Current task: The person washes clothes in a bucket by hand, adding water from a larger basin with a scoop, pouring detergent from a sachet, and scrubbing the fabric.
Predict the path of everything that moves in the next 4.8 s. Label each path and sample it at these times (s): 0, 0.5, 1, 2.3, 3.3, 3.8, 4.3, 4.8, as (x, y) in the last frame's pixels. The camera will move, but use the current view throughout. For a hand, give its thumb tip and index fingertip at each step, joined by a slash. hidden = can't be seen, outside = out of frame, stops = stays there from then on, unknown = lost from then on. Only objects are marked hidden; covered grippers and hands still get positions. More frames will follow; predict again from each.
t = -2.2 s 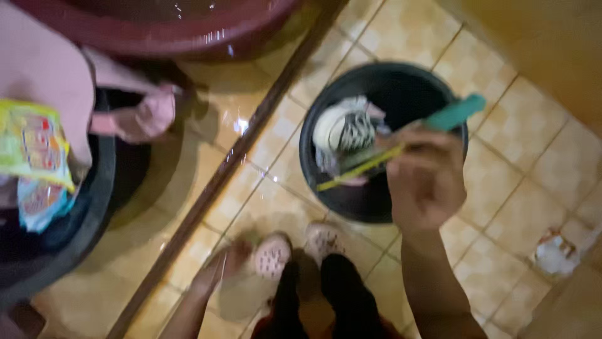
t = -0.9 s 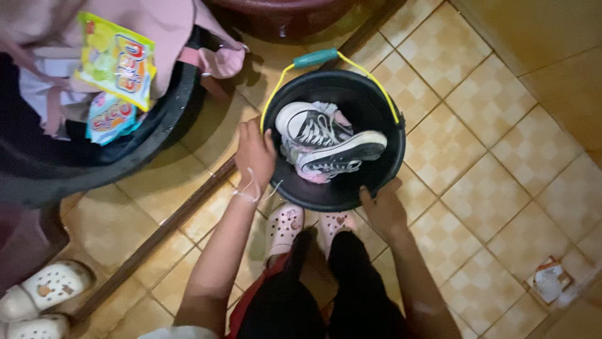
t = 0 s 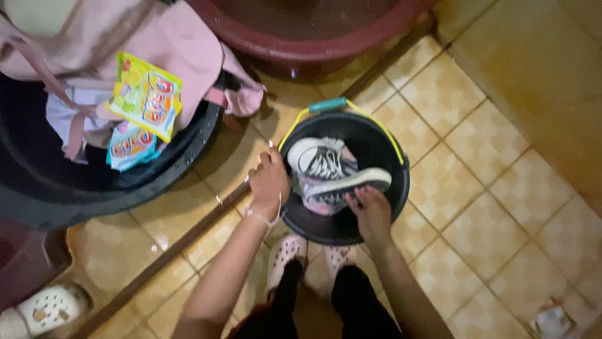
black bucket with yellow handle: (343, 177) (337, 173) (337, 173) (337, 173) (337, 173) (334, 165) (329, 165) (325, 167)
black sneaker with white toe cap: (320, 160) (314, 161) (320, 159) (155, 220) (150, 220) stops
black sneaker with white toe cap: (348, 186) (354, 182) (373, 183) (196, 238) (194, 219) stops
bunch of small pastel clothes: (323, 180) (323, 180) (323, 180) (323, 180) (323, 180) (322, 166) stops
left hand: (277, 169)/(270, 148) (335, 184)/(344, 172) (331, 173)/(328, 167) (171, 225)/(170, 216) (258, 216)/(243, 196) (279, 158)/(272, 127) (270, 162)/(268, 127) (266, 167)/(265, 131)
right hand: (366, 191)/(364, 187) (375, 182)/(368, 186) (403, 188)/(393, 181) (198, 268)/(197, 262) (305, 236)/(295, 213) (366, 197)/(382, 175) (374, 227)/(391, 211) (369, 236)/(383, 215)

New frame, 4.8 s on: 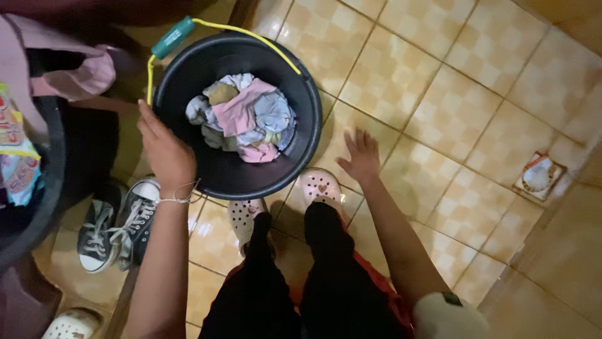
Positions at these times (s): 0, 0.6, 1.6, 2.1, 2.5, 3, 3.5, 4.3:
black bucket with yellow handle: (237, 116) (239, 112) (228, 113) (226, 104) stops
bunch of small pastel clothes: (243, 117) (241, 113) (222, 108) (230, 114) (230, 114) (230, 114) (230, 114) (253, 106)
left hand: (173, 140)/(140, 99) (176, 135)/(139, 95) (178, 138)/(143, 104) (197, 146)/(155, 109) (204, 140)/(166, 105) (171, 132)/(135, 95) (165, 132)/(132, 96) (232, 97)/(217, 73)
right hand: (339, 160)/(348, 132) (358, 138)/(357, 126) outside outside outside outside (187, 45)/(184, 12) (234, 41)/(234, 19)

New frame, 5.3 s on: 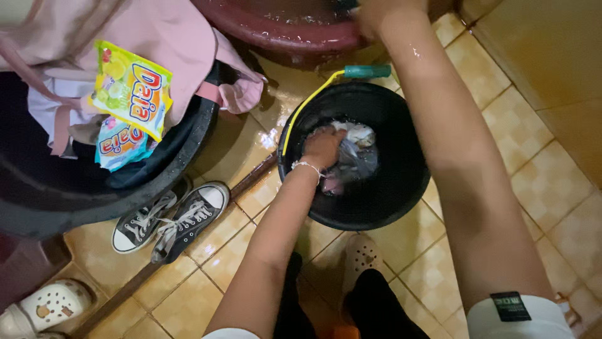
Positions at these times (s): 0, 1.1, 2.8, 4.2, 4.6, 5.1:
bunch of small pastel clothes: (345, 155) (335, 170) (344, 153) (338, 161) (344, 156) (322, 156)
dark water scoop with yellow handle: (344, 6) (363, 34) (313, 15) (348, 29) (355, 18) outside
left hand: (335, 150)/(344, 138) (324, 143)/(324, 140) (323, 147)/(324, 144) (319, 142)/(322, 137) (322, 142)/(327, 136) (320, 139)/(325, 126)
right hand: (341, 13)/(362, 11) (344, 89)/(363, 76) (327, 39)/(339, 13) (342, 87)/(367, 70) (347, 62)/(364, 46) (348, 102)/(356, 97)

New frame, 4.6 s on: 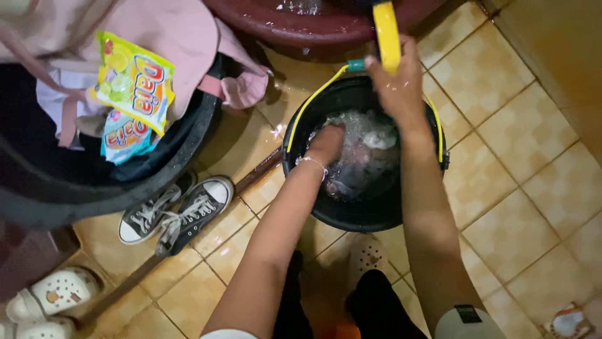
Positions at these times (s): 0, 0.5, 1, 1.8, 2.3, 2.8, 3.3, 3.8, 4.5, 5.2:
bunch of small pastel clothes: (357, 155) (342, 158) stops
dark water scoop with yellow handle: (378, 8) outside outside outside outside hidden hidden hidden hidden hidden
turquoise detergent sachet: (128, 135) (128, 135) (128, 135) (89, 104) (257, 117) (392, 155) (404, 172) (403, 170) (410, 143) (403, 161)
left hand: (336, 140)/(340, 134) (335, 140)/(341, 127) (66, 158)/(65, 149) (90, 136)/(16, 121) (235, 151)/(233, 131) (371, 183)/(382, 181) (392, 198)/(400, 202) (391, 194)/(399, 192) (377, 189)/(377, 179) (382, 186)/(389, 181)
right hand: (369, 59)/(388, 42) (367, 102)/(376, 96) (208, 163)/(198, 144) (82, 99)/(94, 98) (251, 106)/(247, 72) (406, 163)/(413, 167) (417, 164)/(419, 168) (415, 160)/(418, 163) (420, 163)/(425, 164) (405, 164)/(408, 173)

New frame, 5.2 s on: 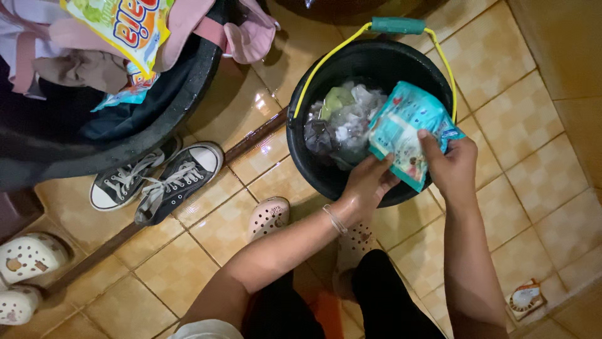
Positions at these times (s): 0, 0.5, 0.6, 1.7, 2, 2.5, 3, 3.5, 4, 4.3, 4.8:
turquoise detergent sachet: (412, 132) (428, 130) (432, 134) (430, 155) (426, 164) (407, 152) (429, 168) (426, 172) (416, 174) (416, 165) (413, 174)
left hand: (388, 157)/(395, 153) (391, 162)/(398, 160) (390, 163)/(399, 162) (400, 172)/(400, 168) (401, 173)/(398, 171) (387, 164)/(395, 163) (406, 182)/(412, 183) (406, 170)/(408, 188) (399, 164)/(409, 166) (388, 161)/(400, 167) (381, 169)/(397, 174)
right hand: (419, 135)/(419, 144) (438, 134)/(439, 138) (445, 135)/(448, 142) (480, 134)/(459, 131) (434, 148)/(440, 144) (411, 134)/(417, 128) (437, 155)/(445, 149) (436, 153)/(438, 154) (426, 149)/(427, 151) (431, 144)/(437, 145) (421, 146)/(427, 146)

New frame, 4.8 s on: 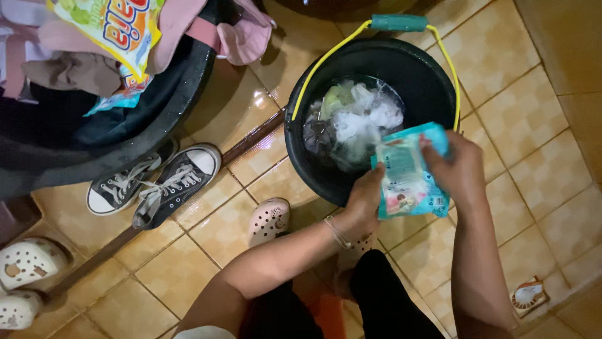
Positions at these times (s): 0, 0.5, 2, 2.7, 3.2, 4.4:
bunch of small pastel clothes: (353, 122) (353, 122) (354, 123) (357, 118) (362, 115) (347, 147)
turquoise detergent sachet: (412, 171) (398, 158) (144, 109) stops
left hand: (380, 166)/(396, 171) (364, 154)/(379, 159) (338, 162)/(351, 136) (343, 117)/(346, 88) (352, 99)/(351, 91) (341, 136)/(334, 135)
right hand: (420, 143)/(427, 142) (410, 130)/(416, 129) (372, 164)/(368, 120) (370, 148)/(358, 102) (354, 112)/(360, 112) (342, 140)/(350, 126)

